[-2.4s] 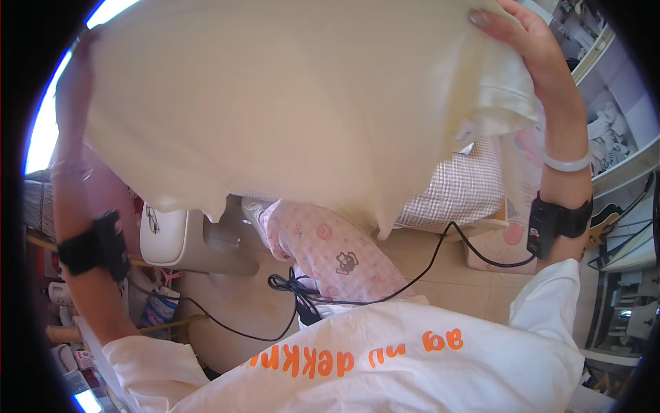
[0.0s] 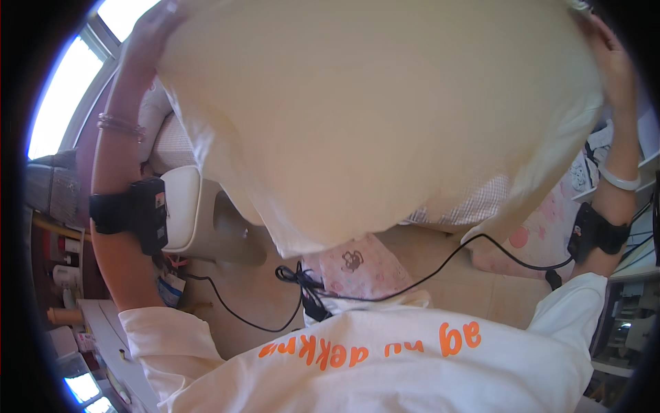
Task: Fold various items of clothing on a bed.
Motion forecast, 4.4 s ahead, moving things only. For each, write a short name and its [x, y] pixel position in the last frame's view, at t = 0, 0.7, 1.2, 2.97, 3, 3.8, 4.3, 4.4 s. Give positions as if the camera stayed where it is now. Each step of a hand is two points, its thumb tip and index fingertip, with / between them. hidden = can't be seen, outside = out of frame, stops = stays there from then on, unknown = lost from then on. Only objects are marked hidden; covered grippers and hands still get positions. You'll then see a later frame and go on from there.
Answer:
cream long-sleeved shirt: [371, 124] [362, 134] [371, 131] [360, 127] [355, 127] [366, 139] [363, 133] [362, 132]
left hand: [183, 8]/outside [298, 74]/[291, 83] [326, 90]/[328, 75] [318, 138]/[329, 139] [317, 144]/[325, 143] [323, 156]/[324, 150] [315, 155]/[318, 150] [312, 155]/[315, 149]
right hand: [584, 25]/[579, 10] [415, 70]/[422, 73] [478, 154]/[485, 156] [341, 160]/[345, 142] [343, 159]/[347, 144] [452, 117]/[456, 123] [438, 81]/[447, 84] [449, 79]/[455, 81]

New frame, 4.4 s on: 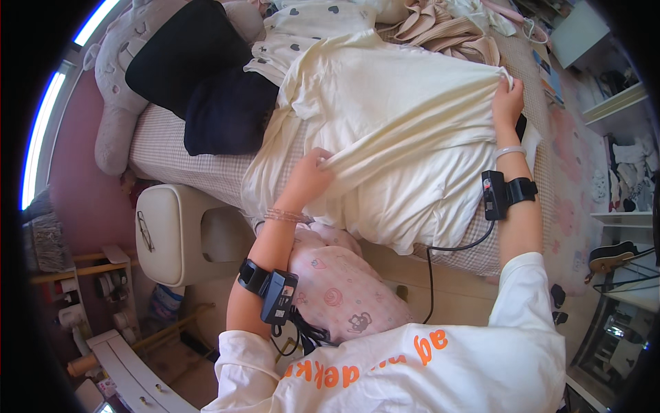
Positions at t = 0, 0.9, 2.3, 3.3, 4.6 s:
cream long-sleeved shirt: [390, 139] [386, 141] [390, 139] [395, 143] [400, 156]
left hand: [325, 169]/[328, 159] [245, 175]/[235, 181] [310, 39]/[304, 40] [298, 110]/[294, 105] [297, 199]/[302, 198]
right hand: [502, 77]/[507, 80] [406, 135]/[415, 113] [458, 228]/[456, 218] [472, 208]/[481, 200] [475, 230]/[476, 223]

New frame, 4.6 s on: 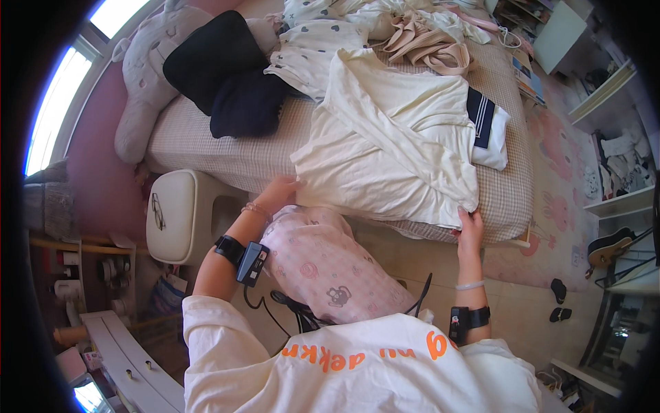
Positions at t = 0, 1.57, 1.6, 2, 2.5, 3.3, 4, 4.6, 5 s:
cream long-sleeved shirt: [390, 142] [387, 138] [387, 142] [398, 136] [425, 130] [435, 143] [431, 148] [432, 153] [422, 143]
left hand: [303, 181]/[307, 182] [299, 143]/[297, 148] [302, 148]/[300, 153] [335, 150]/[338, 152] [347, 96]/[326, 91] [430, 98]/[429, 79] [406, 148]/[397, 155] [421, 154]/[402, 129] [423, 93]/[405, 97]
right hand: [462, 207]/[463, 203] [458, 203]/[463, 194] [448, 207]/[452, 198] [321, 195]/[348, 162] [420, 165]/[412, 155] [460, 209]/[455, 204] [450, 212]/[456, 207] [457, 178]/[473, 170] [427, 134]/[438, 124]

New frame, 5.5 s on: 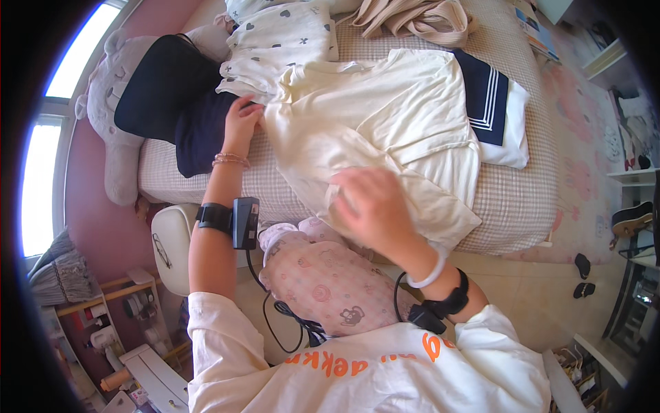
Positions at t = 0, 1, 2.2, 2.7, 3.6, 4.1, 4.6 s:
cream long-sleeved shirt: [376, 139] [382, 149] [373, 155] [369, 161] [381, 152] [424, 137] [431, 144]
left hand: [261, 110]/[255, 97] [325, 199]/[318, 202] [279, 186]/[281, 182] [290, 185]/[296, 180] [282, 114]/[284, 123] [400, 48]/[385, 29] [409, 152]/[395, 144]
right hand: [344, 198]/[340, 180] [427, 175]/[435, 168] [337, 237]/[344, 235] [299, 234]/[313, 222] [375, 215]/[369, 205] [471, 180]/[477, 172] [488, 224]/[495, 211]

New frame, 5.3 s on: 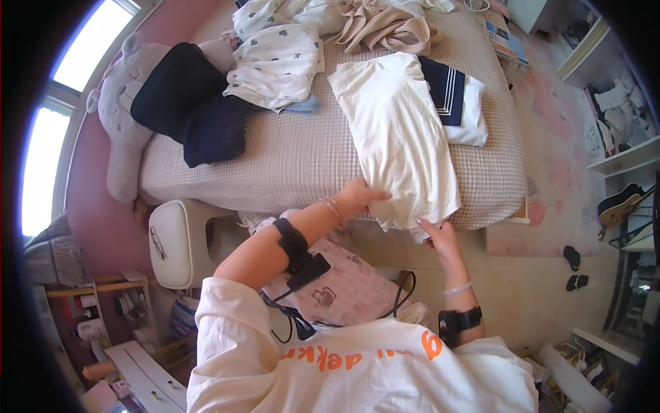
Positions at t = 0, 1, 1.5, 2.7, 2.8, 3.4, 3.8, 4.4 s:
cream long-sleeved shirt: [397, 139] [390, 151] [388, 141] [374, 158] [375, 157] [377, 150] [339, 138] [273, 128]
left hand: [391, 194]/[386, 188] [372, 184]/[355, 188] [353, 141]/[335, 89] [350, 131]/[327, 129] [352, 134]/[329, 133] [361, 153]/[363, 151] [308, 155]/[323, 144] [244, 147]/[243, 120]
right hand: [417, 228]/[424, 218] [413, 164]/[417, 160] [432, 128]/[460, 88] [421, 135]/[421, 134] [421, 136]/[420, 137] [404, 151]/[401, 141] [374, 136]/[368, 122] [314, 119]/[312, 104]

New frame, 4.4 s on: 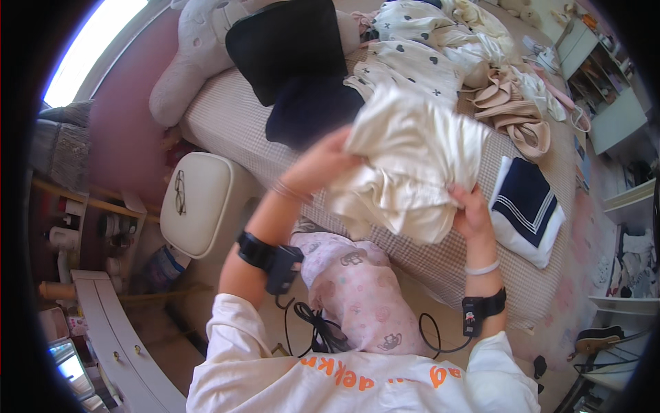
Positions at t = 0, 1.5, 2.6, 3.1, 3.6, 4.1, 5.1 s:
cream long-sleeved shirt: [407, 165] [322, 113] [312, 56] [309, 117] [326, 111] stops
beige ribbed knit garment: [513, 112] [513, 112] [513, 112] [513, 112] [513, 112] [513, 112] [486, 136]
left hand: [364, 162]/[377, 133] [275, 119]/[295, 105] [261, 46]/[264, 27] [290, 86]/[288, 69] [338, 122]/[337, 98] [459, 210]/[465, 185] [428, 210]/[437, 169]
right hand: [449, 182]/[447, 161] [348, 141]/[342, 125] [354, 70]/[354, 55] [355, 106]/[368, 90] outside outside [433, 157]/[437, 158]

